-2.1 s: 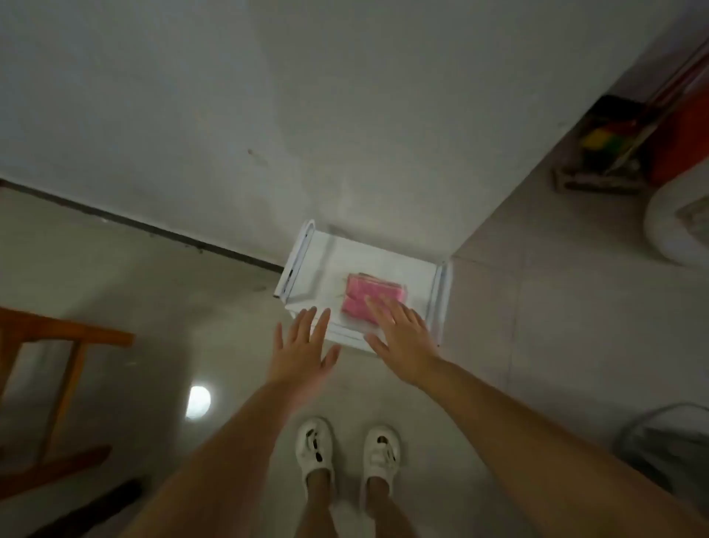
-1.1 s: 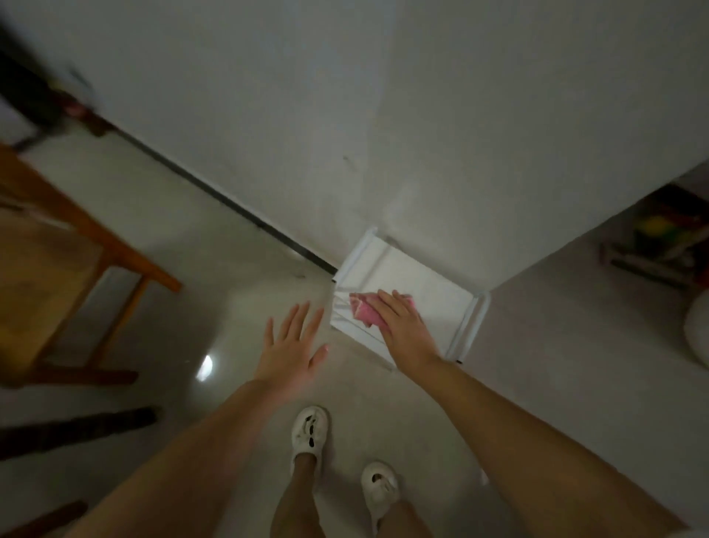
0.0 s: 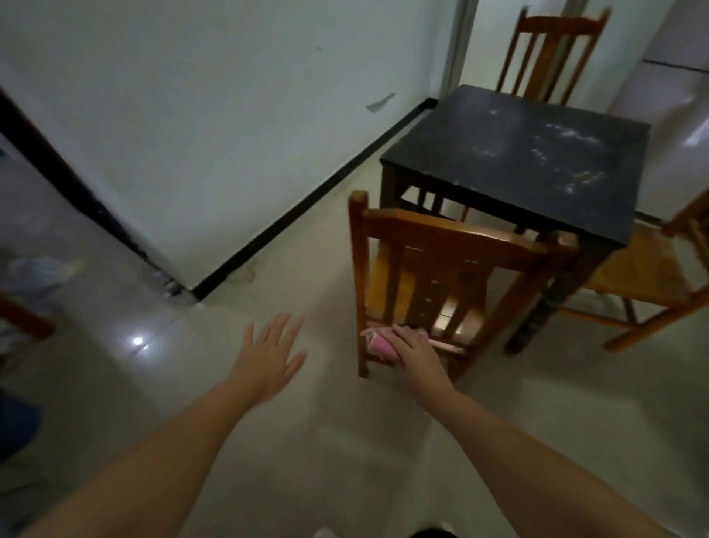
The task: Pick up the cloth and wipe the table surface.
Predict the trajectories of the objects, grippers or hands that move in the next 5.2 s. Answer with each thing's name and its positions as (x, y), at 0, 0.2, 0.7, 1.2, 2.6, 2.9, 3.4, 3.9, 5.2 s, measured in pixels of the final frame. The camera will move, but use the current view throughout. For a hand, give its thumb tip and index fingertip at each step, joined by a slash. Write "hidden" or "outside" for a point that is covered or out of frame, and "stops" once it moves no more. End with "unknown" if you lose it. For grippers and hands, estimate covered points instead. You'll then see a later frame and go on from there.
pink cloth: (389, 343) (329, 307) (270, 189) (307, 127) (519, 137) (583, 183) (524, 163) (559, 186) (552, 149)
left hand: (302, 352)/(299, 311) (271, 301)/(264, 270) (222, 197)/(218, 185) (254, 108)/(260, 103) (497, 115)/(518, 128) (555, 148)/(575, 150) (559, 153)/(576, 157) (559, 147)/(576, 158) (562, 144)/(577, 157)
right hand: (395, 354)/(383, 326) (336, 321)/(322, 296) (273, 195)/(268, 186) (308, 133)/(308, 125) (517, 134)/(525, 133) (573, 177)/(589, 182) (514, 167)/(534, 158) (553, 181)/(570, 186) (556, 151)/(567, 144)

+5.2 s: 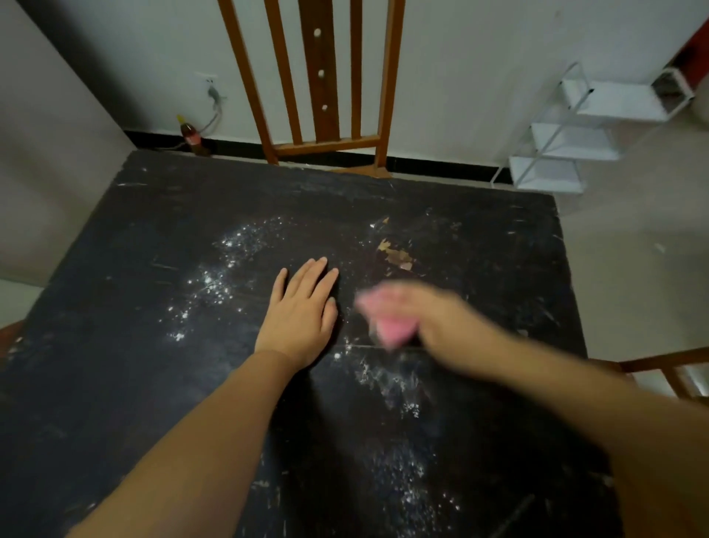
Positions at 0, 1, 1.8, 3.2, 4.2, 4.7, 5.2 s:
pink cloth: (390, 316) (304, 275) (215, 268) (190, 169) (59, 247) (15, 429) (126, 437)
left hand: (331, 296)/(333, 264) (165, 291)/(160, 263) (156, 291)/(161, 264) (90, 295)/(96, 272) outside/(24, 321) outside/(30, 329) (50, 351)/(39, 332)
right hand: (416, 306)/(375, 283) (284, 281)/(277, 252) (222, 261)/(193, 251) (195, 180)/(172, 159) (86, 238)/(42, 229) (36, 400)/outside (149, 439)/(82, 440)

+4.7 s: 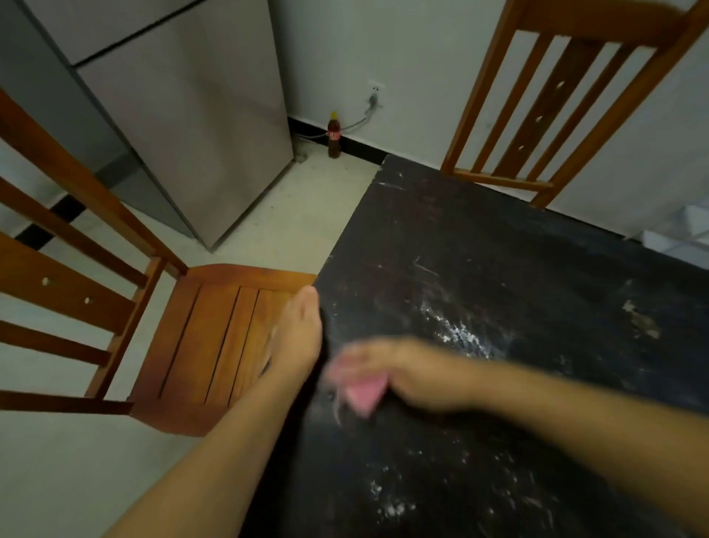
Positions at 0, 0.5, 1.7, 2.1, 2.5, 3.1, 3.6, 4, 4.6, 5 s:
pink cloth: (361, 384) (424, 418) (521, 448) (531, 336) (598, 288) (638, 312) (668, 415) (679, 505) outside outside
left hand: (310, 286)/(316, 292) (341, 317)/(316, 295) (442, 323)/(431, 303) (446, 325)/(432, 301) (442, 324)/(435, 298) (551, 358)/(534, 330) (546, 360)/(535, 332) (547, 360)/(536, 331) (546, 360)/(535, 332) (622, 397)/(600, 368)
right hand: (378, 365)/(330, 366) (437, 425)/(391, 408) (526, 462)/(482, 430) (541, 349)/(510, 314) (621, 301)/(595, 268) (668, 327)/(635, 291) (704, 427)/(656, 386) (670, 526)/(638, 472) outside/(665, 519) outside

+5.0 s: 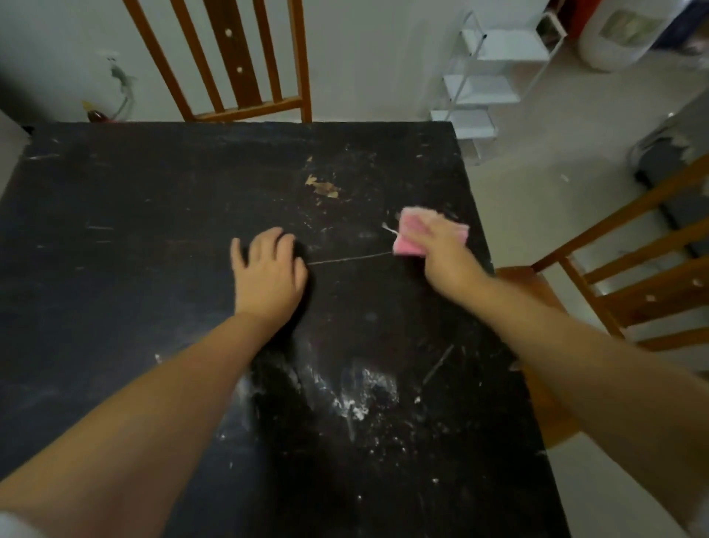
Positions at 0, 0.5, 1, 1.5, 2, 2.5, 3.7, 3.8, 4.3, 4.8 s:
pink cloth: (424, 232) (452, 233) (480, 306) (482, 415) (438, 468) (453, 522) (429, 337) (412, 356) (358, 295) (293, 306)
left hand: (295, 260)/(286, 244) (365, 274)/(357, 250) (366, 271)/(358, 248) (357, 357)/(350, 319) outside/(274, 489) (275, 531)/(274, 479) outside/(215, 495) outside/(214, 495) outside/(214, 489) outside/(216, 489)
right hand: (427, 246)/(408, 220) (477, 250)/(447, 224) (483, 321)/(457, 290) (484, 429)/(457, 384) (461, 494)/(434, 440) outside/(451, 493) (450, 357)/(433, 312) (420, 388)/(390, 344) (381, 314)/(358, 279) (320, 314)/(288, 289)

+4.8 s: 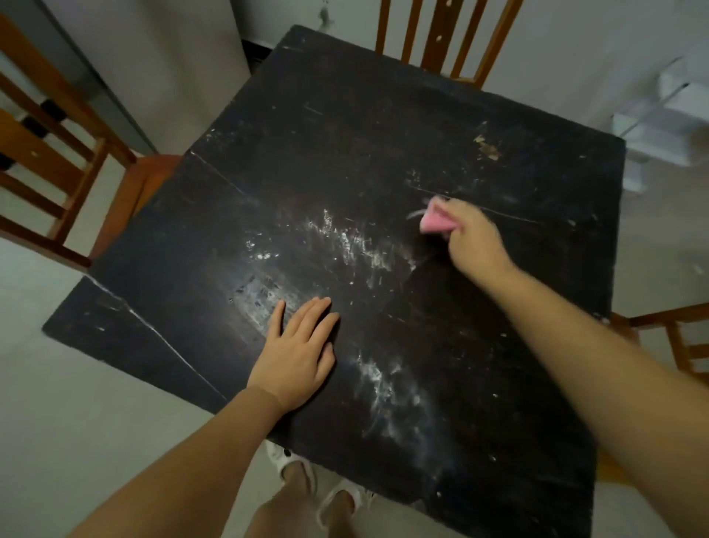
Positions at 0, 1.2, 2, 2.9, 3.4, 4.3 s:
pink cloth: (439, 217) (346, 192) (263, 210) (199, 181) (165, 248) (105, 318)
left hand: (330, 344)/(330, 316) (229, 281)/(224, 263) (213, 276)/(215, 253) (150, 261)/(147, 246) (102, 256)/(93, 238) (4, 309)/(69, 294)
right hand: (459, 232)/(440, 204) (369, 203)/(344, 184) (268, 228)/(245, 210) (206, 181)/(191, 181) (185, 252)/(131, 240) (137, 322)/(71, 331)

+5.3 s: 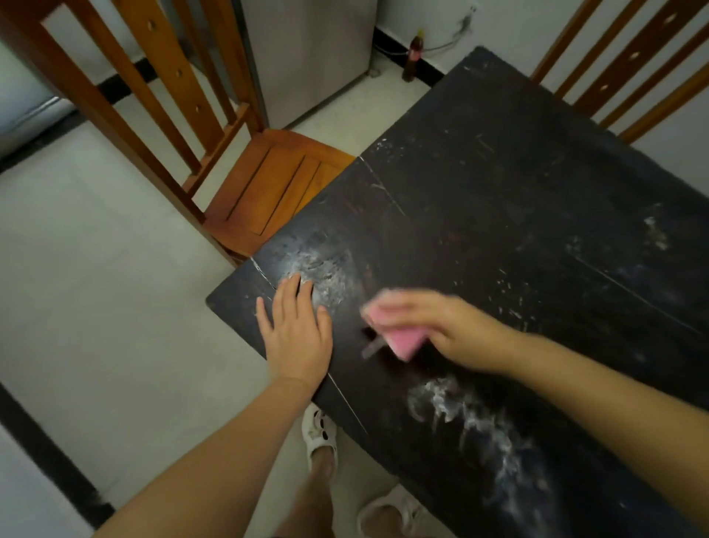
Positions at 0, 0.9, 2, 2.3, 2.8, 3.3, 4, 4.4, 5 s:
pink cloth: (397, 326) (426, 363) (507, 395) (600, 417) (663, 500) outside (604, 505) (584, 456) (508, 417)
left hand: (319, 305)/(306, 285) (371, 340)/(360, 312) (390, 366)/(384, 336) (392, 366)/(388, 333) (397, 377)/(398, 347) (413, 402)/(415, 369) (416, 405)/(414, 368) (417, 401)/(417, 366) (417, 407)/(417, 366)
right hand: (422, 321)/(376, 310) (448, 383)/(401, 353) (515, 422)/(487, 384) (621, 456)/(597, 402) (670, 528)/(666, 482) outside/(638, 527) (590, 531)/(603, 478) (583, 474)/(578, 429) (529, 447)/(500, 401)

